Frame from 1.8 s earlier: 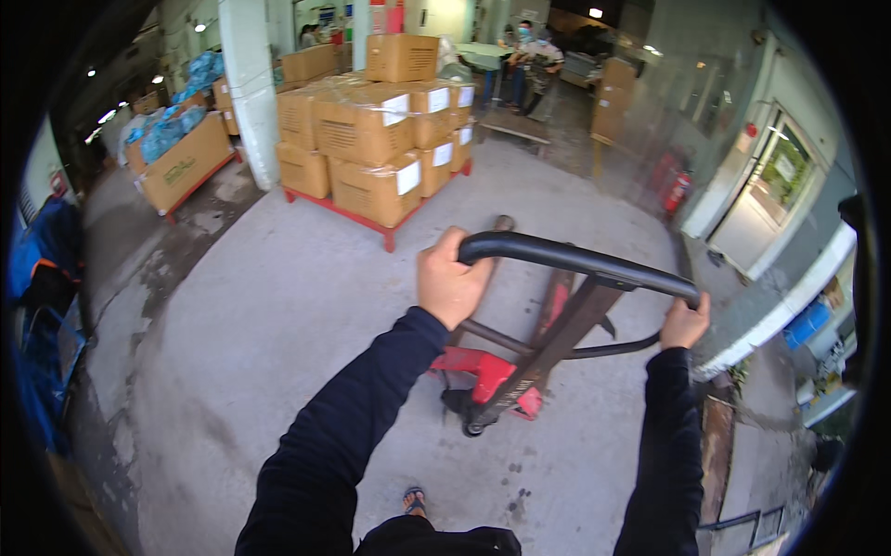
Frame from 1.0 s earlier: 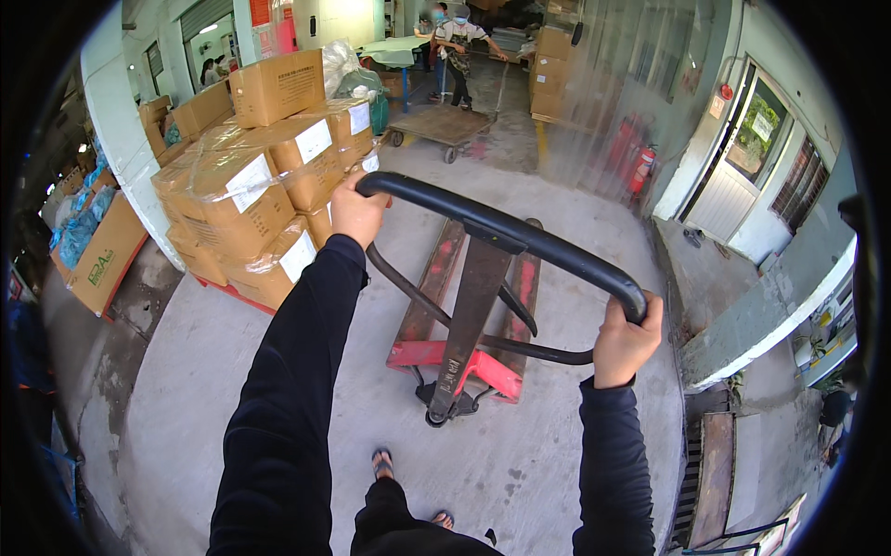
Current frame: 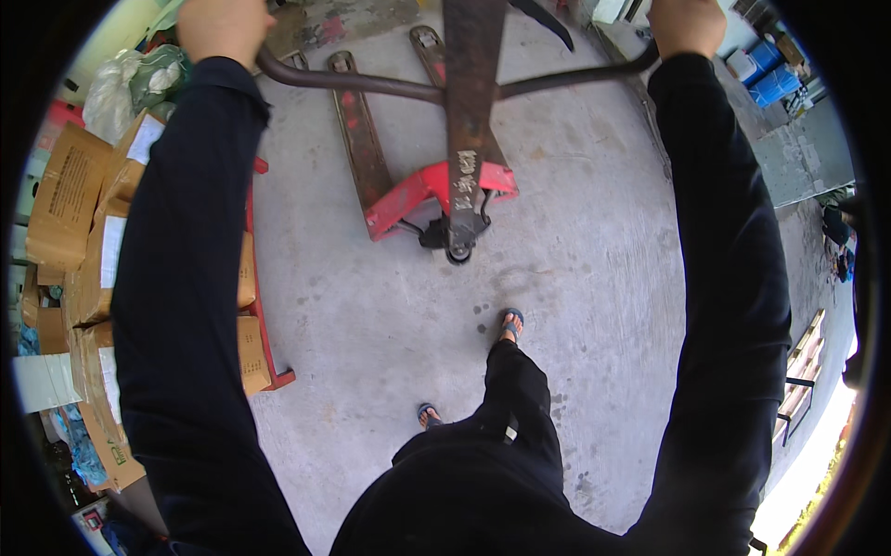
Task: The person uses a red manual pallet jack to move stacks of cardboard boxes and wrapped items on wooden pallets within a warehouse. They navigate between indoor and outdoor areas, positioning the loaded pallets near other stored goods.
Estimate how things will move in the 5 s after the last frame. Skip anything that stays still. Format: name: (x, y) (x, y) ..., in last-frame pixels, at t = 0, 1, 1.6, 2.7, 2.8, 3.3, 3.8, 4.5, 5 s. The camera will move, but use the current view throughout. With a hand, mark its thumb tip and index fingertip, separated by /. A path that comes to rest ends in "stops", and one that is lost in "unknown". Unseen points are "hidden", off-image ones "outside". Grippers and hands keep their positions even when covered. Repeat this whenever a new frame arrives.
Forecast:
red manual pallet jack: (457, 181) (361, 36) outside outside outside outside outside outside outside

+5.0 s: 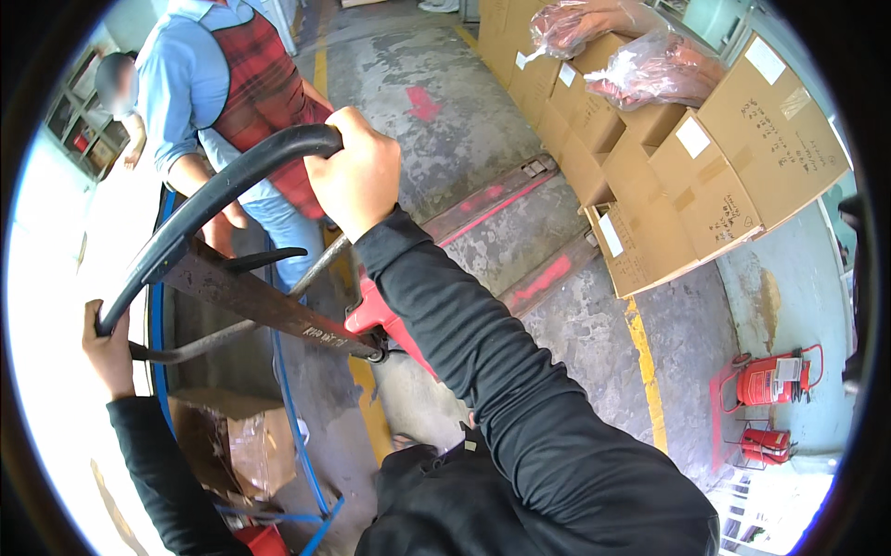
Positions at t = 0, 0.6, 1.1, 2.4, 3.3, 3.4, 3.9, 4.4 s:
red manual pallet jack: (369, 309) (283, 185) (347, 129) (623, 88) (615, 30) stops
plastic-wrapped brown roll: (585, 24) (585, 24) (585, 24) (585, 24) (625, 39) (636, 39) (646, 56) (645, 61)
left hand: (117, 307)/(104, 307) (152, 143)/(144, 137) (265, 27)/(251, 28) (656, 52)/(653, 44) (603, 31)/(605, 39) (621, 37)/(622, 43) (635, 33)/(630, 39) (649, 34)/(648, 43)
right hand: (315, 138)/(327, 128) (311, 70)/(317, 62) (292, 71)/(302, 59) (733, 150)/(738, 157) (687, 23)/(693, 33) (672, 42)/(680, 57) (680, 60)/(678, 74) (675, 67)/(665, 64)

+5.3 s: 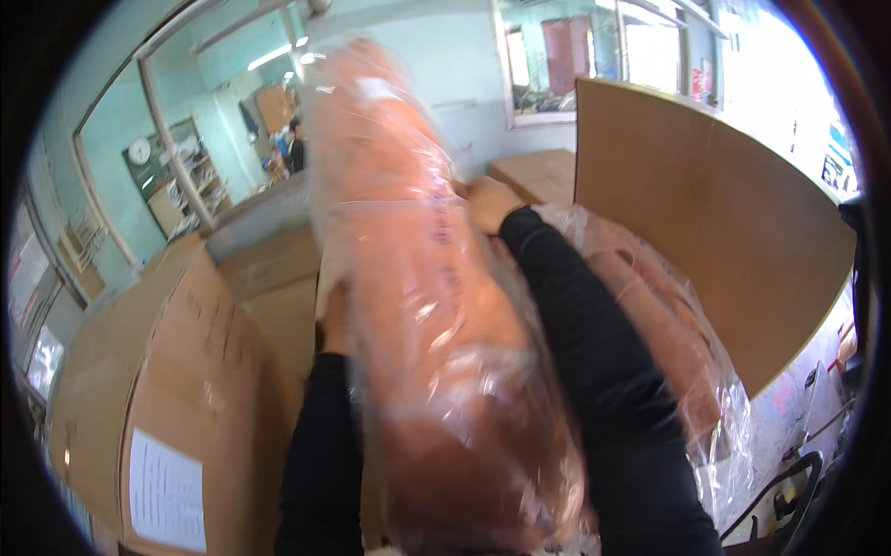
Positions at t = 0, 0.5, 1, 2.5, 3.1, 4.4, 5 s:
red manual pallet jack: (780, 507) (780, 507) (780, 507) hidden hidden outside outside
plastic-wrapped brown roll: (425, 292) (486, 406) (488, 437) (536, 468) stops
left hand: (365, 310)/(365, 305) (422, 429)/(409, 407) (548, 468)/(525, 442) unknown

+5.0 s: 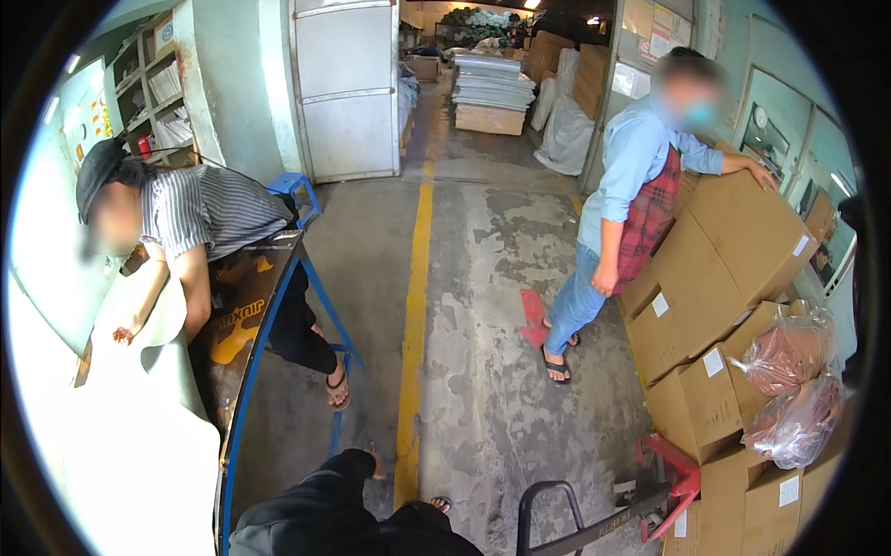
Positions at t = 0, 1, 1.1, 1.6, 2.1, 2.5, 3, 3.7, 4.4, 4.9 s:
red manual pallet jack: (674, 486) (674, 480) (676, 488) (696, 493) (708, 506) (689, 492) (681, 484) (682, 486) (686, 494) (683, 483)
left hand: (391, 474)/(376, 468) (427, 452)/(416, 442) (421, 457)/(410, 450) (414, 452)/(410, 449) (673, 464)/(680, 453) (588, 496)/(585, 484) (508, 521)/(520, 510) (576, 494)/(579, 479) (597, 482)/(601, 473) (487, 521)/(508, 511)
right hand: outside (673, 555)/outside outside (633, 553)/(638, 553) (676, 544)/outside (512, 553)/outside outside (523, 555)/outside (502, 555)/outside outside

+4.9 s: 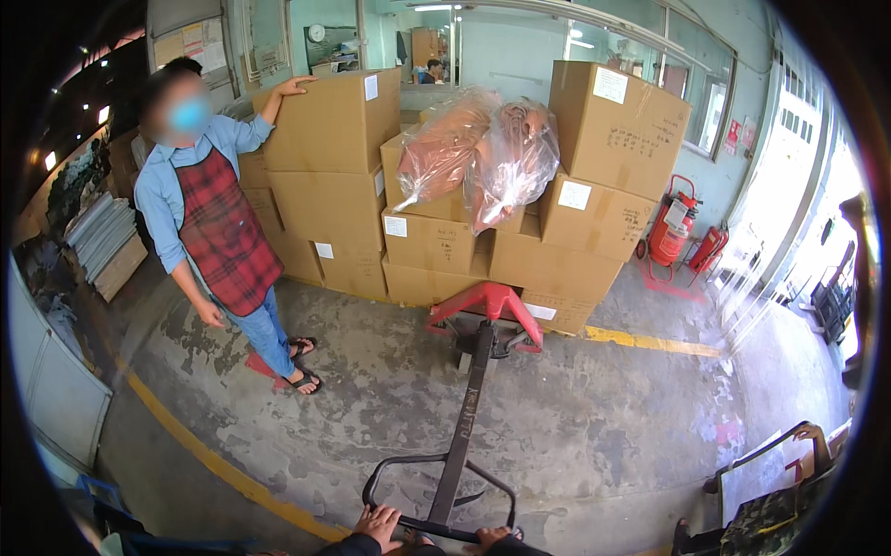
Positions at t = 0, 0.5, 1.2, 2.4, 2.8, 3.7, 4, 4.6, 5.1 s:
red manual pallet jack: (489, 313) (545, 333) (625, 303) (703, 242) (693, 265) (742, 265) (779, 286) (755, 345) (819, 294)
pallet of stacked cardboard boxes: (471, 229) (541, 245) (626, 215) (684, 184) (672, 202) (721, 210) (768, 239) (751, 277) (821, 262)
left hand: (409, 529)/(404, 508) (491, 504)/(473, 494) (535, 494)/(491, 474) (740, 300)/(743, 325) (719, 290)/(722, 317) (776, 305)/(778, 317) (792, 290)/(796, 297) (794, 256)/(782, 251) (832, 306)/(828, 315)
right hand: (462, 547)/(481, 533) (569, 495)/(582, 480) (655, 457)/(638, 445) (731, 277)/(726, 273) (703, 274)/(690, 270) (764, 278)/(751, 279) (766, 264)/(757, 258) (723, 223)/(722, 219) (804, 282)/(797, 278)

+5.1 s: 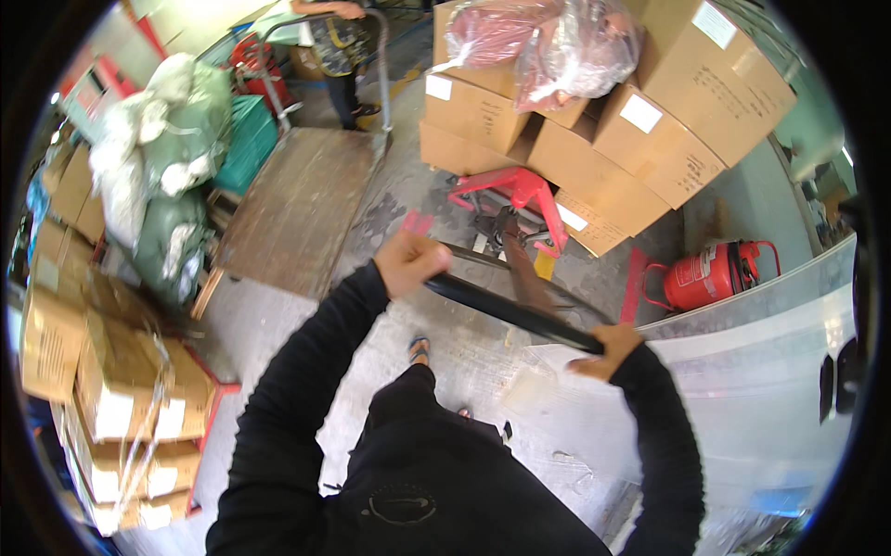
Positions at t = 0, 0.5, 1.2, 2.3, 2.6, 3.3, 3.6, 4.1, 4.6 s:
red manual pallet jack: (515, 206) (397, 283) (316, 494) outside outside outside outside outside outside
pallet of stacked cardboard boxes: (578, 125) (458, 157) (317, 491) outside outside outside outside outside outside
left hand: (449, 254)/(438, 277) (324, 357)/(307, 353) outside outside outside outside outside outside outside
right hand: (573, 372)/(591, 353) (401, 444)/(436, 445) outside outside outside outside outside outside outside

